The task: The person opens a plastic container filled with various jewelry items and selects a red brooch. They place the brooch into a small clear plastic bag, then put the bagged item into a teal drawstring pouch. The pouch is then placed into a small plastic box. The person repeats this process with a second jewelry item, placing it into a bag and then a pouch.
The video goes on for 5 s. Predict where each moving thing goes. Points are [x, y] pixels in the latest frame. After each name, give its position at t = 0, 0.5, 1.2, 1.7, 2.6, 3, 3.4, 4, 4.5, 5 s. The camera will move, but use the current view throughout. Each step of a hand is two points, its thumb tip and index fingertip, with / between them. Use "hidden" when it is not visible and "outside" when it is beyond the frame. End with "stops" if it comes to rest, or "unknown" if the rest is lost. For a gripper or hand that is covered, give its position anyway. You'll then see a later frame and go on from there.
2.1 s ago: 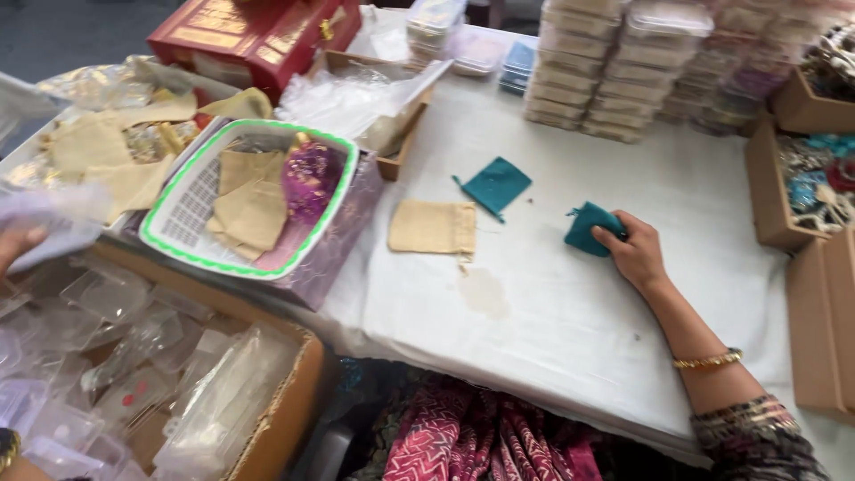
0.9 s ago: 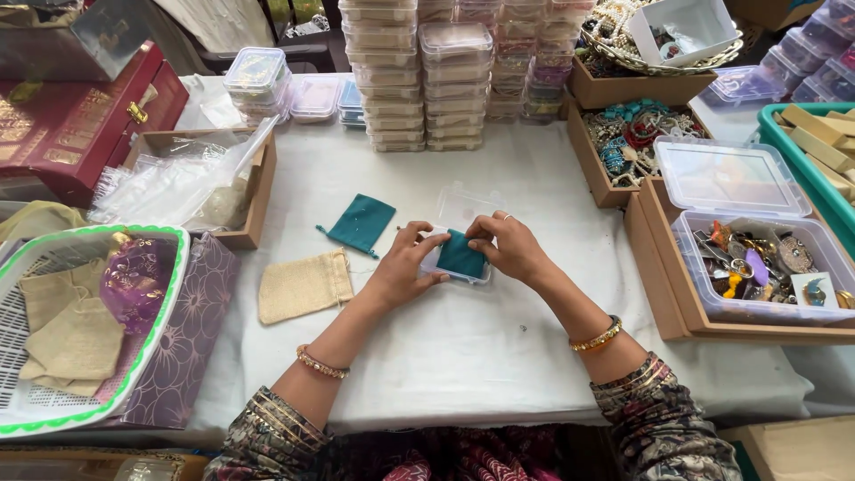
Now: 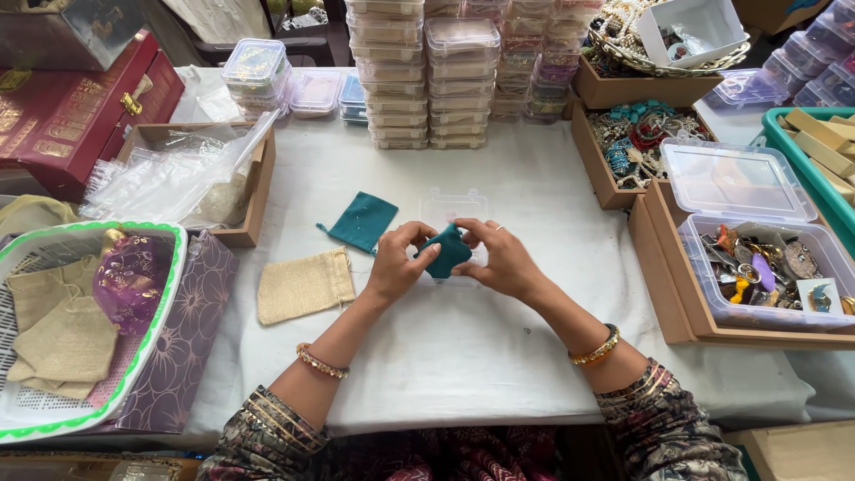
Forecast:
filled teal drawstring pouch: [446, 251] [461, 262] [464, 270] [464, 268] [462, 271] [458, 275] [452, 268] [315, 92] hidden hidden
small clear plastic box with red sticker: [452, 263] [452, 263] [452, 263] [452, 263] [462, 270] [458, 273] [451, 267] [315, 89] [352, 81] [353, 74]
left hand: [439, 248]/[435, 242] [442, 252]/[451, 228] [440, 257]/[439, 260] [438, 249]/[440, 240] [443, 297]/[442, 271] [437, 296]/[448, 261] [437, 296]/[443, 255] [340, 108]/[302, 90] [364, 110]/[343, 80] [355, 106]/[339, 75]
right hand: [456, 267]/[455, 223] [474, 251]/[469, 241] [480, 258]/[479, 257] [478, 246]/[478, 240] [487, 302]/[473, 266] [488, 294]/[462, 255] [480, 286]/[457, 247] [459, 280]/[453, 245] [455, 288]/[452, 250] [454, 290]/[450, 250]

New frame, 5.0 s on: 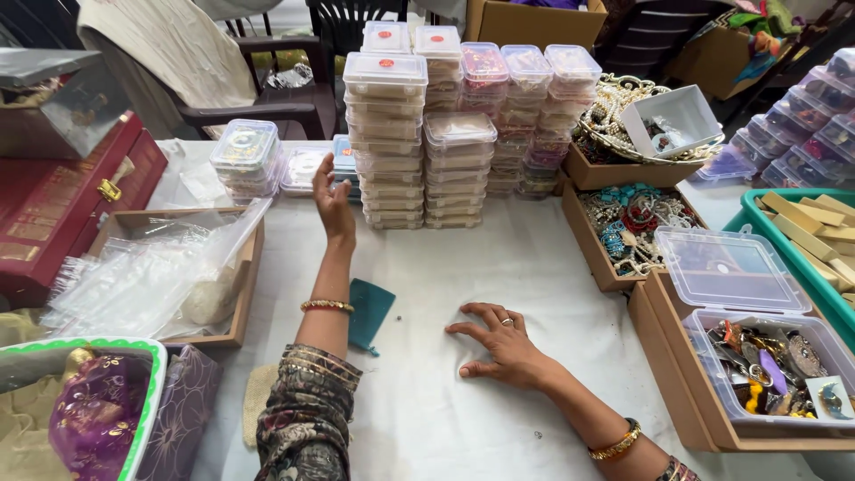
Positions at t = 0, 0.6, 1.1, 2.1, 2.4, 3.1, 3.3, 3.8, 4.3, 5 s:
small clear plastic box with red sticker: [345, 152] [345, 152] [345, 153] [340, 185] stops
flat teal drawstring pouch: [369, 311] [369, 311] [369, 311] [369, 311] [369, 311] [307, 303] [303, 303] [286, 316] outside hidden
beige burlap pouch: [258, 401] [258, 401] [258, 401] [258, 401] [258, 401] [258, 401] [258, 401] [299, 397] [46, 424] outside
short stack of clear boxes with teal contents: [349, 182] [349, 182] [350, 184] [346, 214] stops
left hand: [348, 185]/[332, 154] [335, 181]/[321, 168] [335, 159]/[333, 180] [326, 183]/[314, 192] [321, 196]/[308, 197] [295, 303]/[290, 264] [333, 363]/[332, 310] [311, 361]/[312, 349] [37, 389]/[21, 372] [469, 391]/[482, 341]
right hand: [457, 381]/[450, 333] [463, 379]/[455, 332] [458, 382]/[451, 335] [460, 386]/[450, 338] [460, 379]/[449, 333] [454, 364]/[446, 325] [455, 365]/[446, 325] [454, 363]/[446, 324] [456, 361]/[448, 323] [552, 385]/[540, 346]

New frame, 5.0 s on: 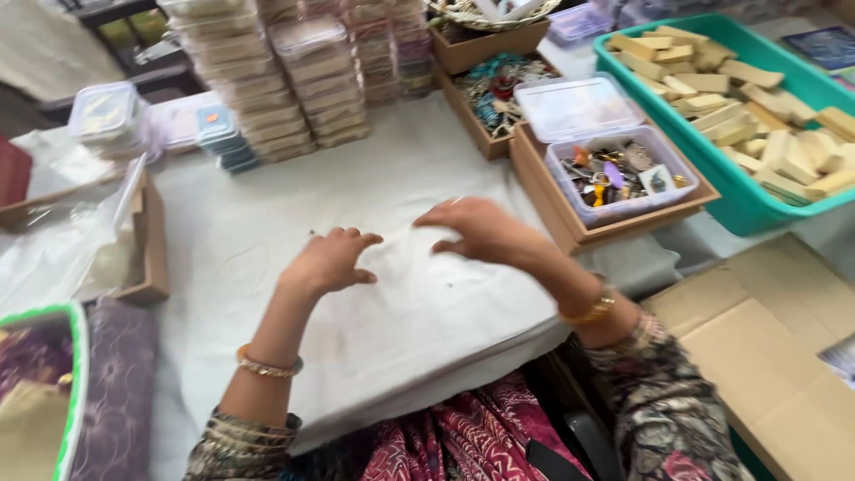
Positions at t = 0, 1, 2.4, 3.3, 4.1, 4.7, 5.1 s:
reddish star-shaped brooch: hidden [595, 151] [358, 217] [350, 224] [347, 219] [354, 219] [357, 221]
left hand: [373, 279]/[378, 237] [394, 274]/[391, 235] [339, 222]/[340, 211] [336, 222]/[345, 217] [346, 220]/[342, 210] [148, 199]/[147, 175] [76, 259]/[59, 252]
right hand: [435, 252]/[420, 224] [595, 144]/[594, 136] [357, 218]/[351, 207] [356, 225]/[348, 216] [354, 224]/[347, 213] [355, 225]/[347, 215] [357, 228]/[349, 220]

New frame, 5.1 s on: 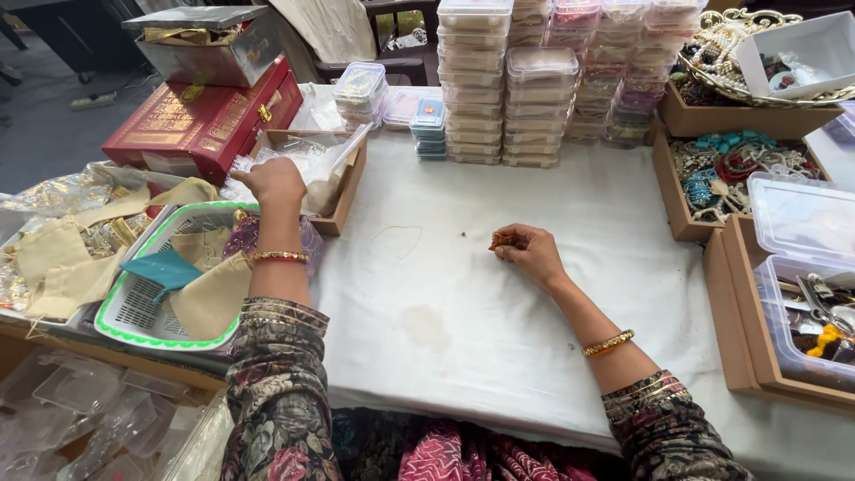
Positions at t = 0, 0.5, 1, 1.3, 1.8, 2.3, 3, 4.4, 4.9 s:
reddish star-shaped brooch: [501, 240] [508, 232] [529, 215] [527, 219] [523, 219] [536, 210] [509, 227] [497, 232] [498, 234]
small clear zip bag: hidden [380, 183] [463, 242] [467, 238] [465, 233] [481, 213] [480, 201] [496, 211] [501, 218]
left hand: [290, 184]/[283, 175] [386, 179]/[390, 171] [462, 237]/[465, 229] [448, 255]/[453, 252] [450, 249]/[452, 249] [487, 222]/[488, 216] [494, 231]/[484, 220] [486, 218]/[490, 211] [493, 228]/[498, 218]
right hand: [498, 247]/[494, 237] [503, 239]/[502, 227] [523, 220]/[524, 211] [520, 224]/[521, 215] [516, 224]/[517, 213] [527, 213]/[531, 204] [504, 233]/[504, 223] [505, 231]/[499, 222] [505, 235]/[504, 237]

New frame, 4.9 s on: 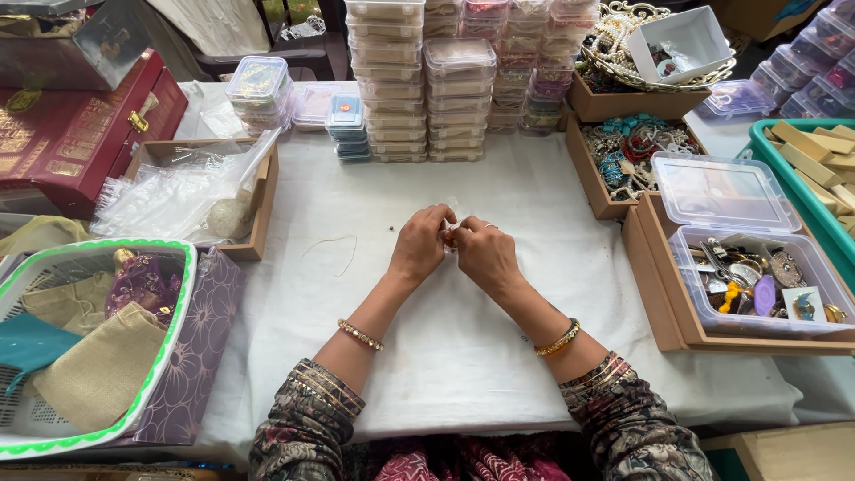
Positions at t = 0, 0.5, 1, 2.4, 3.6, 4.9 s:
reddish star-shaped brooch: [449, 238] [456, 242] [462, 246] [457, 232] [461, 235] [463, 253]
small clear zip bag: [450, 220] [456, 228] [456, 243] [447, 200] [455, 217] [457, 251]
left hand: [444, 232]/[448, 222] [449, 230]/[449, 215] [447, 262]/[451, 248] [437, 207]/[446, 207] [437, 220]/[441, 202] [442, 263]/[446, 223]
right hand: [457, 238]/[455, 240] [461, 242]/[455, 242] [470, 266]/[458, 233] [473, 215]/[476, 194] [471, 221]/[472, 202] [470, 261]/[459, 228]

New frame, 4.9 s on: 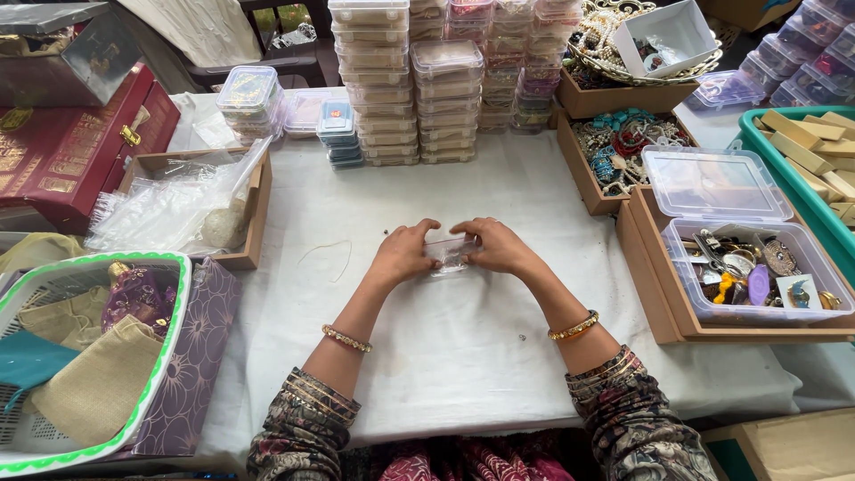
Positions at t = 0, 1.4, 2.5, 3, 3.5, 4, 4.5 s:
reddish star-shaped brooch: [457, 254] [450, 238] [446, 231] stops
small clear zip bag: [450, 253] [445, 229] stops
left hand: [436, 265]/[438, 224] [438, 223]/[436, 207] [441, 228]/[438, 215] [443, 227]/[440, 213] [437, 221]/[431, 203] [439, 223]/[437, 203] [440, 219]/[438, 214]
right hand: [464, 261]/[451, 229] [460, 227]/[459, 227] [466, 217]/[457, 207] [458, 229]/[456, 213] [464, 225]/[459, 218] [458, 225]/[460, 200] [455, 227]/[452, 216]

